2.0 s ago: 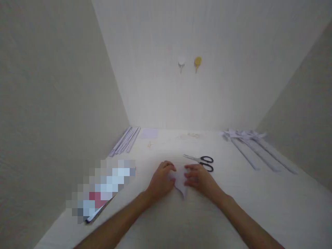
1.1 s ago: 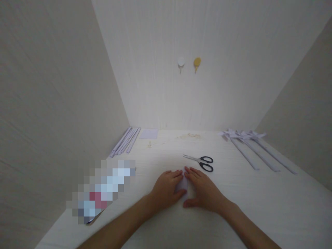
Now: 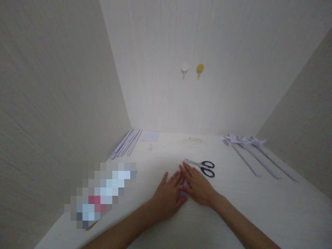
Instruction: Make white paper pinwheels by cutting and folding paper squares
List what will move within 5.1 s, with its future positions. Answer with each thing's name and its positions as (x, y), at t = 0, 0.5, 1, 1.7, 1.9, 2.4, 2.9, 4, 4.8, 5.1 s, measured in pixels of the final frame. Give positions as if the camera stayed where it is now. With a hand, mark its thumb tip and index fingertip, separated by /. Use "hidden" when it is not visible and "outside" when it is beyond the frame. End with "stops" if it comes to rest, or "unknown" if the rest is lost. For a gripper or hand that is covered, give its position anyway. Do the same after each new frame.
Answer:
white paper square: (184, 188) (185, 189) (184, 182) (182, 184) (181, 184) (180, 183) (182, 184) (181, 182) (179, 170) (178, 169)
left hand: (187, 198)/(188, 177) (190, 204)/(185, 176) (191, 217)/(192, 188) outside/(192, 208) outside/(192, 209) outside/(192, 209) (183, 214)/(181, 185) (182, 189)/(180, 171) (182, 178)/(182, 174) (181, 175)/(180, 174)
right hand: (180, 186)/(180, 166) (185, 198)/(183, 176) (184, 195)/(185, 175) (184, 195)/(184, 174) (184, 191)/(183, 173) (194, 194)/(186, 178) (206, 178)/(201, 183) (185, 191)/(186, 169) (205, 168)/(203, 165) (205, 173)/(203, 169)

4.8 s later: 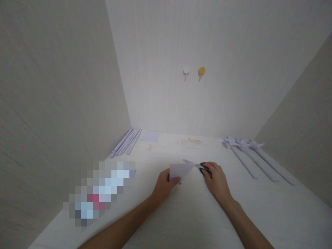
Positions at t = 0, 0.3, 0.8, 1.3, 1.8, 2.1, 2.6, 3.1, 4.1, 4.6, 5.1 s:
white paper square: (178, 171) (177, 169) (170, 161) (176, 147) (178, 146) (178, 146) (180, 146) (180, 146) (179, 147) (179, 147) (175, 143)
black-handled scissors: (200, 167) (199, 171) (195, 168) (189, 175) (191, 174) (189, 176) (190, 177) (189, 176) stops
left hand: (180, 178)/(181, 175) (180, 175)/(179, 174) (173, 168)/(173, 174) (178, 153)/(175, 156) (179, 152)/(180, 151) (179, 150)/(179, 149) (181, 151)/(181, 150) (181, 151)/(181, 150) (180, 152)/(180, 151) (180, 152)/(179, 151) (176, 149)/(175, 148)
right hand: (203, 169)/(202, 166) (204, 174)/(202, 171) (197, 173)/(192, 165) (188, 177)/(183, 175) (189, 175)/(186, 175) (187, 178)/(185, 177) (187, 180)/(184, 178) (187, 180)/(184, 178) (188, 181)/(184, 179) (188, 181)/(185, 180) (187, 179)/(186, 173)

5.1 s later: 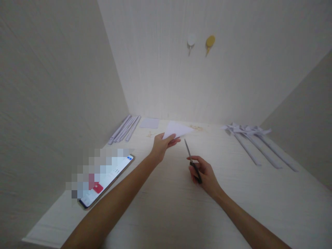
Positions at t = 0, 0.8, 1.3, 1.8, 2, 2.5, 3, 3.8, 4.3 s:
white paper square: (175, 129) (180, 135) (191, 144) (195, 150) (195, 150) (195, 150) (194, 151) (199, 154) (196, 156)
black-handled scissors: (191, 162) (198, 157) (202, 163) stops
left hand: (176, 135)/(176, 134) (182, 143)/(182, 144) (191, 151)/(190, 155) (195, 157)/(192, 161) (195, 158)/(191, 162) (194, 158)/(191, 163) (192, 158)/(189, 162) (192, 159)/(192, 165) (189, 158)/(193, 167)
right hand: (188, 166)/(187, 160) (201, 161)/(197, 157) (195, 158)/(195, 156) (197, 156)/(196, 164) (198, 155)/(196, 163) (198, 155)/(196, 165) (195, 159)/(194, 164) (208, 152)/(204, 159) (204, 154)/(199, 155)

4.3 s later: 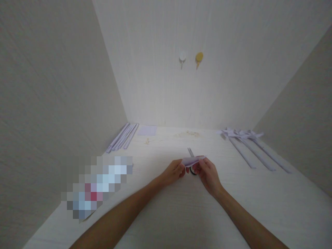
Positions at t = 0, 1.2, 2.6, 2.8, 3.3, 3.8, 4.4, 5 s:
white paper square: (191, 161) (189, 167) (189, 167) (189, 167) (189, 167) (189, 167) (190, 166) (174, 148)
left hand: (184, 164)/(190, 173) (189, 169)/(190, 165) (190, 166)/(190, 164) (189, 167)/(190, 164) (190, 168)/(190, 165) (189, 166)/(188, 163) (189, 166)/(190, 165) (172, 146)/(173, 152)
right hand: (199, 159)/(195, 161) (198, 159)/(198, 165) (199, 159)/(199, 165) (199, 159)/(199, 165) (199, 159)/(200, 167) (199, 159)/(199, 165) (199, 158)/(200, 165) (195, 165)/(193, 166)

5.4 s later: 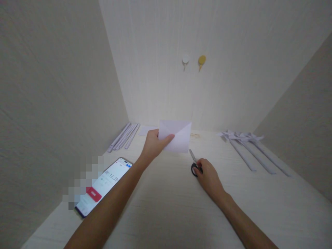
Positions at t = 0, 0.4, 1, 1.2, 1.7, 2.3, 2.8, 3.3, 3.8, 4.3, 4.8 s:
white paper square: (175, 136) (177, 133) (177, 129) (175, 128) (174, 128) (173, 130) (174, 129) (174, 129) (172, 129) (177, 131) (181, 135)
black-handled scissors: (196, 164) (199, 165) (207, 136) (204, 135) (201, 137) (202, 136) (202, 137) (200, 147) (187, 175) stops
left hand: (174, 136)/(171, 137) (174, 133)/(173, 132) (174, 128)/(173, 130) (174, 127)/(173, 128) (172, 124)/(174, 127) (174, 129)/(170, 128) (173, 129)/(172, 131) (172, 126)/(169, 128) (170, 127)/(166, 133) (174, 129)/(170, 135) (179, 133)/(176, 137)
right hand: (196, 168)/(196, 167) (199, 168)/(203, 169) (194, 141)/(195, 141) (184, 141)/(189, 143) (182, 140)/(190, 146) (183, 141)/(190, 145) (183, 141)/(190, 145) (181, 154)/(186, 155) (182, 178)/(183, 192) stops

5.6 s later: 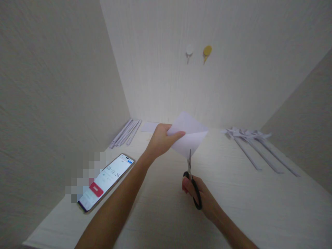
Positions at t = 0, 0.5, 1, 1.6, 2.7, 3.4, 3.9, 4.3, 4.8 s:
white paper square: (187, 135) (188, 135) (188, 135) (187, 136) (187, 135) (189, 137) (192, 140) stops
left hand: (184, 133)/(182, 137) (185, 133)/(182, 139) (185, 133)/(181, 139) (185, 133)/(180, 139) (184, 133)/(181, 138) (186, 134)/(181, 141) (190, 138)/(183, 144) stops
right hand: (182, 177)/(186, 191) (183, 177)/(187, 191) (182, 177)/(187, 191) (182, 177)/(187, 193) (181, 177)/(190, 196) (182, 176)/(191, 195) (184, 176)/(192, 194) (183, 175)/(194, 193) (183, 175)/(195, 193)

